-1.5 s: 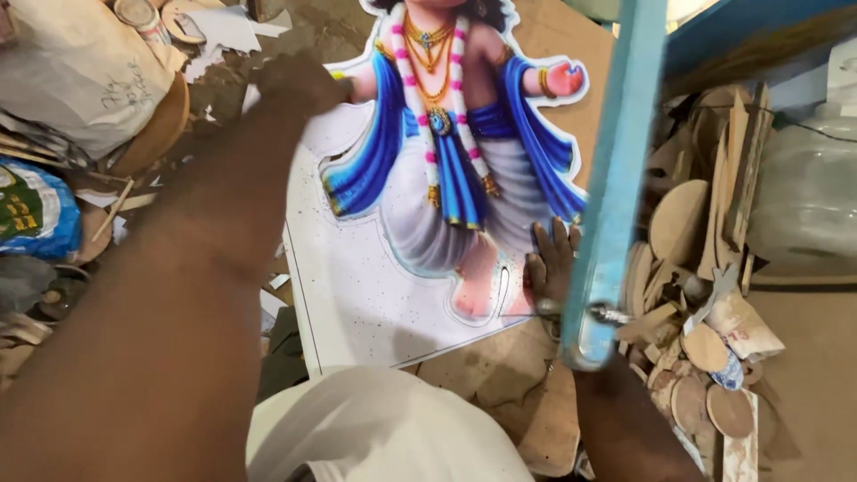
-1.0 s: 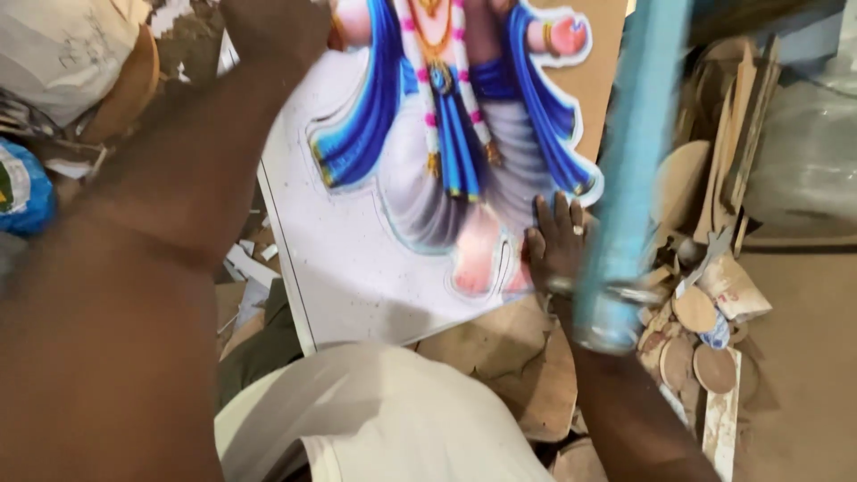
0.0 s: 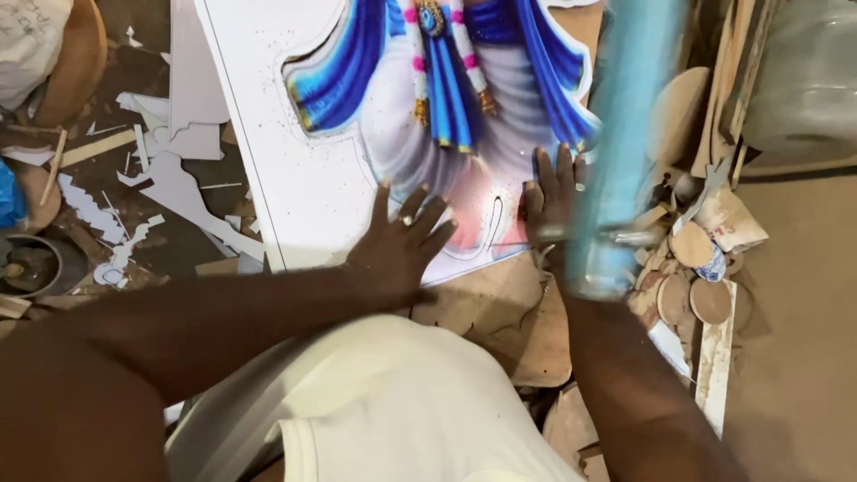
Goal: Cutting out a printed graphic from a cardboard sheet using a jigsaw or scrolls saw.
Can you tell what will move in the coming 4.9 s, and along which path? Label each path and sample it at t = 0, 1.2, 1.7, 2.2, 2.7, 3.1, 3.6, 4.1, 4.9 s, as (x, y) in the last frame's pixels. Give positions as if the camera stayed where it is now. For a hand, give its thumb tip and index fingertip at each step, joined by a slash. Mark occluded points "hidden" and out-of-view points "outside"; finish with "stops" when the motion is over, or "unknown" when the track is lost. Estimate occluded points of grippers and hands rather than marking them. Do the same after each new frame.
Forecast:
printed Krishna figure cutout: (434, 33) (454, 45) (480, 48) (517, 53) (523, 65) (528, 68) (537, 65) (558, 42) (561, 38)
large white board offcut: hidden hidden hidden hidden hidden hidden hidden (380, 127) (287, 108)
left hand: (435, 300)/(448, 219) (440, 268)/(458, 207) (432, 255)/(461, 198) (433, 241)/(469, 193) (428, 233)/(471, 192) (422, 228)/(471, 190) (421, 221)/(472, 186) (351, 134)/(312, 93) (184, 96)/(202, 95)
right hand: (532, 185)/(540, 152) (537, 186)/(553, 151) (535, 194)/(556, 163) (538, 201)/(560, 174) (524, 210)/(544, 175) (518, 211)/(539, 178) (517, 214)/(540, 183) (529, 210)/(553, 187) (535, 207)/(548, 194)

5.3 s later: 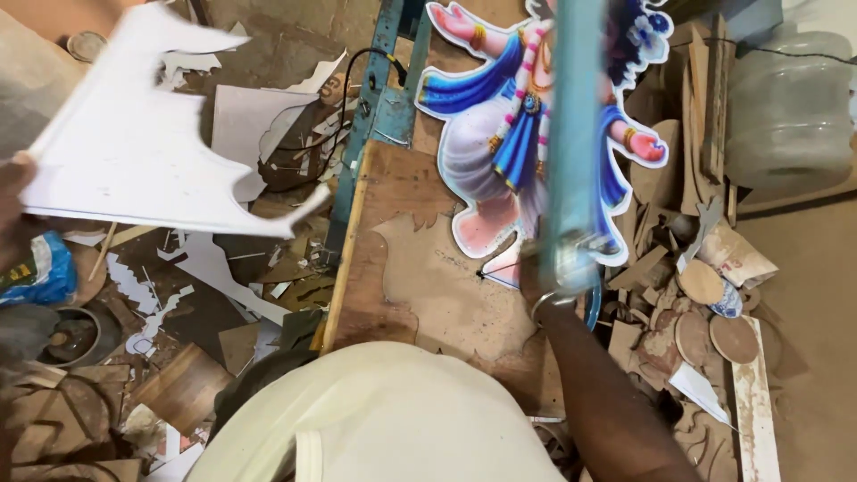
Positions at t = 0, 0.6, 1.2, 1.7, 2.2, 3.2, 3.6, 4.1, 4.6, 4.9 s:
printed Krishna figure cutout: (530, 103) (525, 112) (521, 83) (518, 82) (523, 84) (534, 96) (539, 97) (543, 91) stops
large white board offcut: (127, 147) (252, 188) stops
left hand: (68, 155)/(100, 175) (257, 176)/(230, 161) (437, 199)/(425, 144) (445, 212)/(431, 142) (448, 210)/(435, 142) (449, 206)/(438, 139) stops
right hand: (525, 230)/(544, 206) (522, 231)/(542, 205) (514, 221)/(528, 213) (529, 239)/(542, 212) (546, 293)/(563, 272) (538, 301)/(559, 277) (542, 290)/(562, 265) stops

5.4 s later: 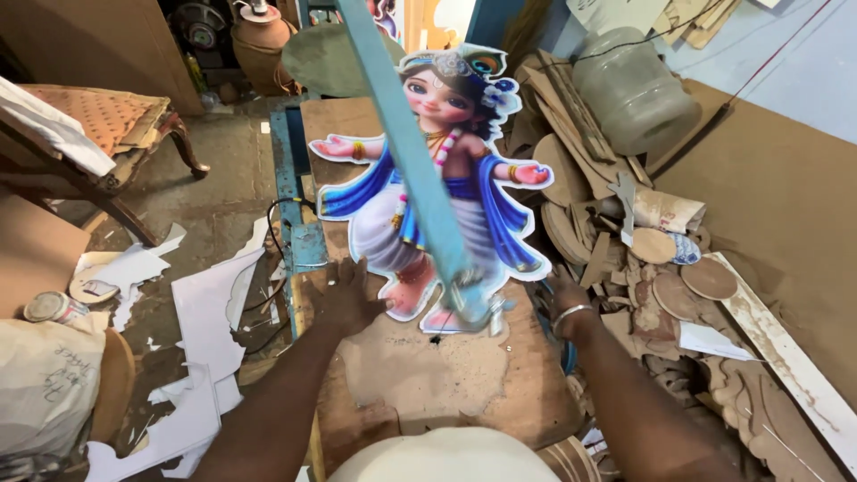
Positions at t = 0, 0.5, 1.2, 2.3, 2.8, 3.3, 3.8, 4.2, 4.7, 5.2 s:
printed Krishna figure cutout: (418, 185) (413, 182) (395, 180) (336, 234) (314, 251) (321, 242) (333, 233) (334, 229) stops
left hand: (394, 305)/(361, 256) (366, 301)/(340, 254) (303, 292)/(299, 276) (212, 359)/(222, 364) (173, 379)/(182, 387) (218, 272)/(222, 272) (233, 259)/(240, 244) (238, 253)/(243, 234) (236, 250)/(239, 226) (233, 249)/(236, 230)
right hand: (549, 274)/(557, 266) (536, 291)/(534, 271) (521, 347)/(513, 309) (425, 403)/(406, 370) (331, 388)/(340, 334) (326, 383)/(339, 328) (323, 370)/(341, 321) stops

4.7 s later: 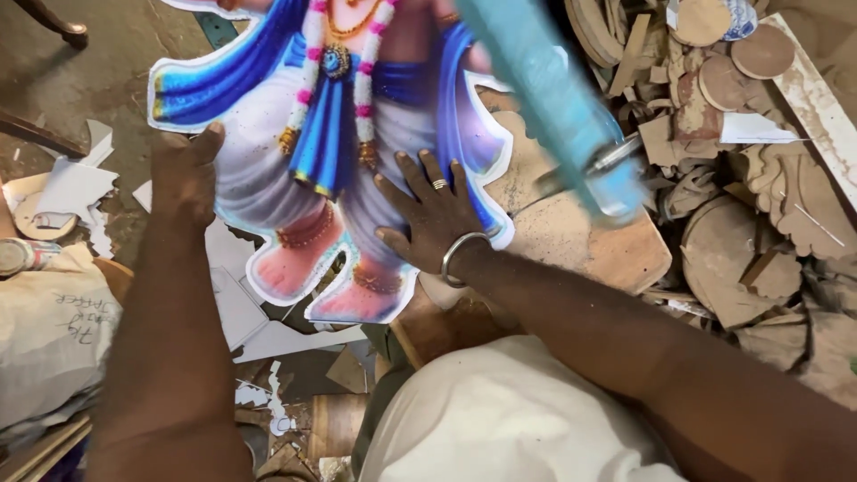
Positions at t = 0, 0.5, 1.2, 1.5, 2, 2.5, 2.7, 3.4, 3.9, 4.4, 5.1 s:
printed Krishna figure cutout: (335, 62) (331, 60) (321, 64) (314, 66) (300, 76) (285, 95) (274, 106) (255, 158) (248, 190) (250, 216) (261, 265)
left hand: (223, 126)/(210, 92) (218, 126)/(208, 98) (210, 141)/(196, 111) (205, 147)/(190, 112) (199, 170)/(185, 140) (188, 198)/(179, 183) (186, 215)/(160, 190) (196, 285)/(185, 271) (209, 328)/(187, 317) (228, 362)/(226, 353) (262, 404)/(260, 391)
right hand: (382, 236)/(380, 178) (381, 236)/(379, 177) (381, 238)/(376, 177) (380, 241)/(374, 180) (382, 246)/(372, 179) (383, 245)/(374, 174) (383, 247)/(372, 178) (385, 238)/(383, 167) (384, 222)/(397, 156) stops

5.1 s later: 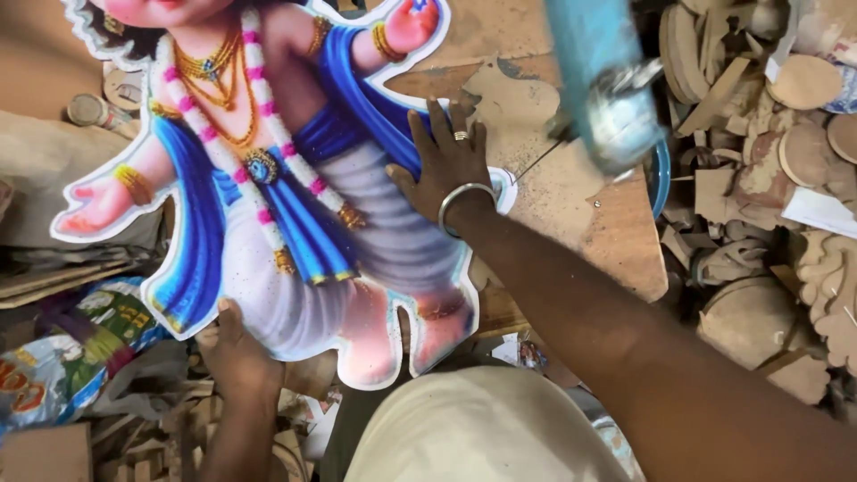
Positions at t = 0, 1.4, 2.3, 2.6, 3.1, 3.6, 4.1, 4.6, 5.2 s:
printed Krishna figure cutout: (260, 167) (275, 203) (285, 231) (290, 249) (295, 267) (296, 280) (299, 286) (302, 292) (308, 301)
left hand: (226, 296)/(231, 285) (388, 98)/(378, 47) (369, 101)/(355, 54) (363, 109)/(346, 64) (355, 118)/(336, 76) (347, 126)/(325, 88) (343, 129)/(320, 91) (338, 133)/(314, 95) (336, 142)/(310, 103)
right hand: (394, 170)/(419, 107) (404, 184)/(412, 120) (405, 185)/(406, 125) (405, 184)/(405, 123) (405, 180)/(405, 119) (404, 179)/(401, 119) stops

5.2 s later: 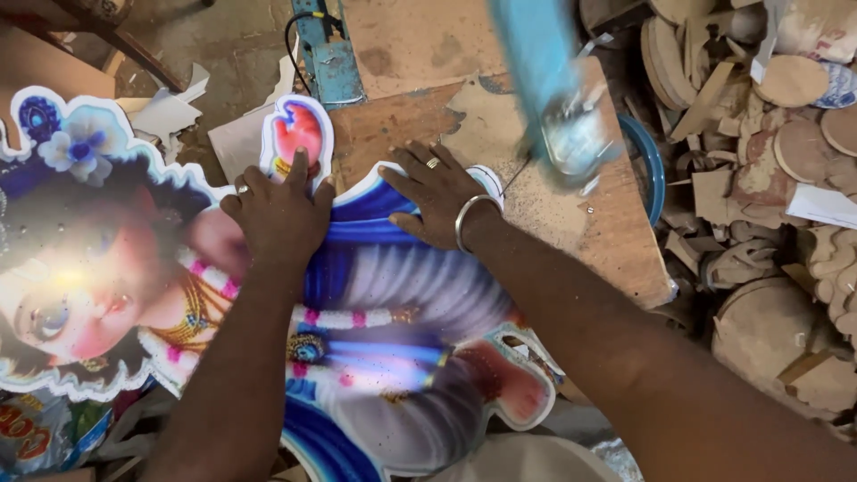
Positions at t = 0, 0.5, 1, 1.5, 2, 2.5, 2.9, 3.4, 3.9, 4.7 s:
printed Krishna figure cutout: (305, 347) (314, 354) (329, 358) (338, 365) (356, 373) (364, 369) (371, 370) (377, 374) (383, 372) (389, 372)
left hand: (328, 189)/(302, 153) (327, 191)/(298, 157) (329, 196)/(299, 166) (330, 201)/(295, 172) (336, 209)/(301, 185) (337, 209)/(303, 191) (340, 214)/(305, 194) (343, 217)/(309, 205) (341, 219)/(310, 210) (340, 220)/(302, 208)
right hand: (395, 220)/(385, 164) (397, 220)/(383, 166) (404, 205)/(398, 165) (405, 209)/(397, 170) (410, 216)/(398, 177) (409, 226)/(408, 178) (410, 241)/(409, 181) (412, 240)/(409, 182) (411, 239)/(406, 183) (411, 239)/(402, 184)

